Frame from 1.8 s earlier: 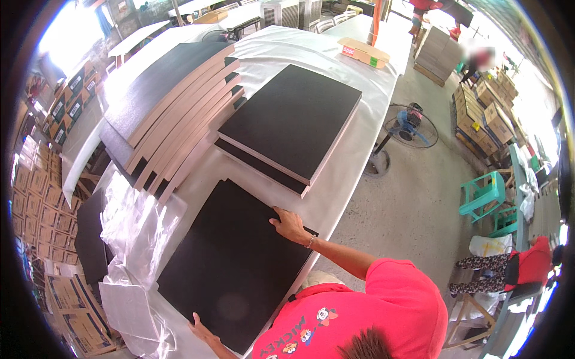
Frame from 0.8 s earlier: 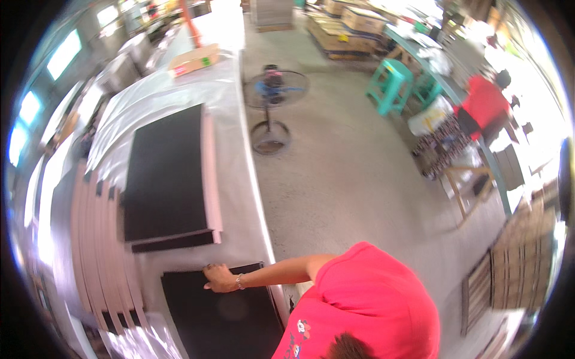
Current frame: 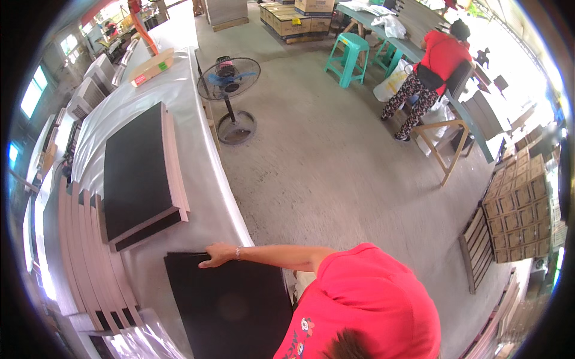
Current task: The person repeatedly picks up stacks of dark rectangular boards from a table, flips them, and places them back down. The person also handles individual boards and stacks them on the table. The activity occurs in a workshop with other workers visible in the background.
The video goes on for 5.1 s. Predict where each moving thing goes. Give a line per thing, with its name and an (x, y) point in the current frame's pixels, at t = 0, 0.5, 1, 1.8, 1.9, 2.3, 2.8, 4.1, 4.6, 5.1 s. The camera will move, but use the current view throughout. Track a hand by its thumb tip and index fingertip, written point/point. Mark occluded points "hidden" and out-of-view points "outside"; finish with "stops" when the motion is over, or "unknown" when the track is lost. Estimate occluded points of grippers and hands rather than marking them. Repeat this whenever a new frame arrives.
thick stack of black boards: (229, 310) (216, 324) (221, 328) (227, 339) (228, 339) (231, 335) (235, 334) (259, 339) outside outside
left hand: (214, 335)/(203, 340) outside outside outside outside outside outside outside outside outside
right hand: (201, 268)/(211, 255) (225, 260)/(224, 235) (242, 265)/(215, 238) (253, 273)/(234, 258) (253, 273)/(235, 258) (255, 272)/(239, 259) (254, 268)/(240, 254) (291, 207)/(286, 200) outside outside

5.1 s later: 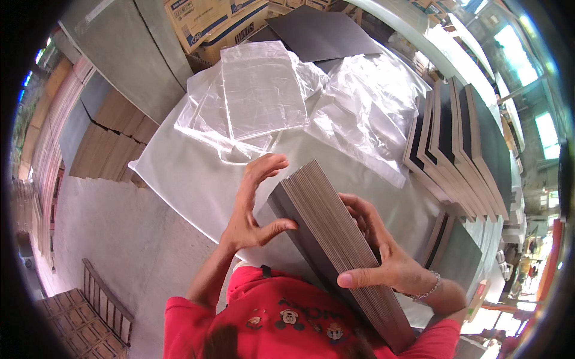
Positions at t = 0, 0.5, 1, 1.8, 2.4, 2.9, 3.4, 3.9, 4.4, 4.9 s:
thick stack of black boards: (337, 251) (318, 254) (315, 254) (318, 253) (314, 256) (311, 258) stops
left hand: (299, 231)/(276, 160) (287, 256)/(260, 185) (296, 274)/(298, 225) (297, 272)/(290, 227) (296, 307)/(301, 229) (292, 309)/(292, 235) (301, 307)/(308, 231) (298, 314)/(300, 237) (302, 309)/(290, 252) (305, 308)/(312, 234)
right hand: (342, 280)/(340, 197) (325, 280)/(331, 216) unknown

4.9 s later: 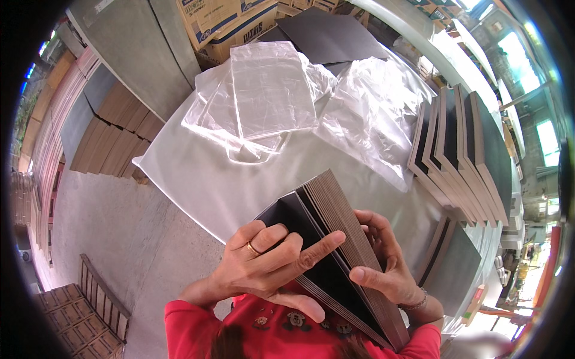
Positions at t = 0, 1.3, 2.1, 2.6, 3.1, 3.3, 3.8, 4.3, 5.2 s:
thick stack of black boards: (331, 262) (328, 268) (331, 273) (327, 274) (331, 274) (331, 277) (329, 279) (332, 279) (332, 286)
left hand: (322, 308)/(333, 236) (320, 319)/(337, 237) (329, 311)/(324, 249) (319, 321)/(336, 241) (322, 320)/(319, 253) (328, 320)/(343, 240) (328, 316)/(338, 242) (335, 314)/(351, 233) (328, 326)/(351, 242)
right hand: (355, 274)/(352, 214) (356, 271)/(349, 216) (357, 269)/(352, 212) (358, 269)/(350, 215) (357, 268)/(350, 214) (357, 265)/(350, 215) stops

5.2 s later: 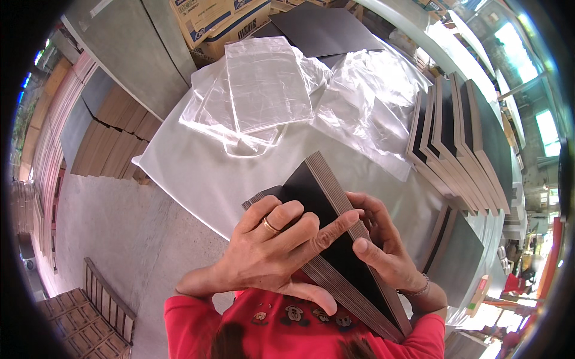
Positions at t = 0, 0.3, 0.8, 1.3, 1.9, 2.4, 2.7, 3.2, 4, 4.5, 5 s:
left hand: (327, 311)/(346, 220) (330, 302)/(343, 215) (329, 301)/(340, 218) (323, 306)/(326, 227) (341, 295)/(353, 202) (336, 298)/(346, 206) (336, 297)/(335, 215) (337, 299)/(352, 203) (331, 296)/(341, 209) (336, 298)/(352, 205) (334, 296)/(350, 206)
right hand: (358, 244)/(346, 198) (359, 241)/(347, 195) (361, 237)/(347, 193) (362, 235)/(349, 190) (369, 227)/(353, 189) (370, 225)/(352, 189) (368, 228)/(351, 190) (365, 230)/(349, 190) (367, 226)/(350, 189) (369, 222)/(352, 188) (370, 222)/(353, 187)

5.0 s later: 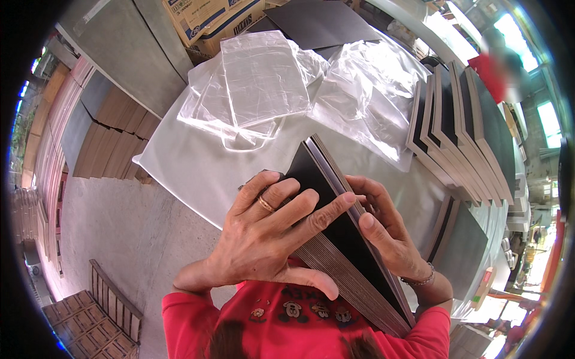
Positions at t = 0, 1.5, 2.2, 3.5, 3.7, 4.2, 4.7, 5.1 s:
thick stack of black boards: (329, 262) (334, 265) (344, 272) (361, 274) (369, 283) (355, 251) (427, 274) (452, 269)
thin bunch of black boards: hidden (348, 217) (354, 214) (368, 193) stops
left hand: (330, 292)/(343, 199) (327, 295)/(343, 204) (314, 265)/(315, 212) (270, 156)/(297, 118) (272, 154)/(301, 108) (266, 162)/(267, 129) (349, 214)/(333, 174) (443, 240)/(425, 218)
right hand: (365, 215)/(348, 180) (366, 220)/(346, 181) (375, 216)/(376, 166) (427, 348)/(442, 330) (372, 334)/(391, 322) (365, 307)/(381, 300) (432, 309)/(438, 299) (477, 276)/(475, 275)

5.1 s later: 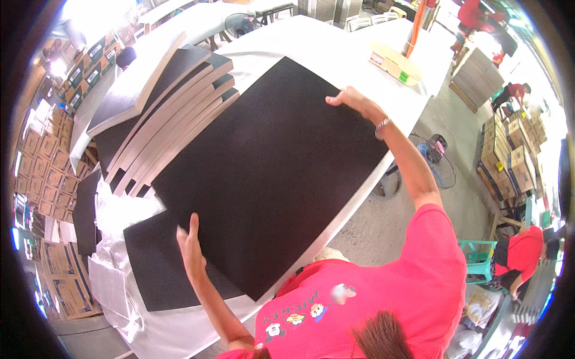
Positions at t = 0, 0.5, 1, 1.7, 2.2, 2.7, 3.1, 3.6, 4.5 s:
thick stack of black boards: (270, 175) (292, 143) (282, 142) (271, 143) (265, 149) stops
left hand: (193, 216)/(186, 220) (217, 174)/(211, 179) (216, 171)/(216, 175) (211, 179)/(207, 184) outside/(246, 358) outside (236, 358)/(238, 353) outside outside
right hand: (324, 104)/(333, 99) (322, 93)/(329, 89) (324, 93)/(325, 96) (319, 82)/(320, 69) (234, 265)/(225, 247) (219, 294)/(210, 280) (189, 329)/(179, 320) outside outside

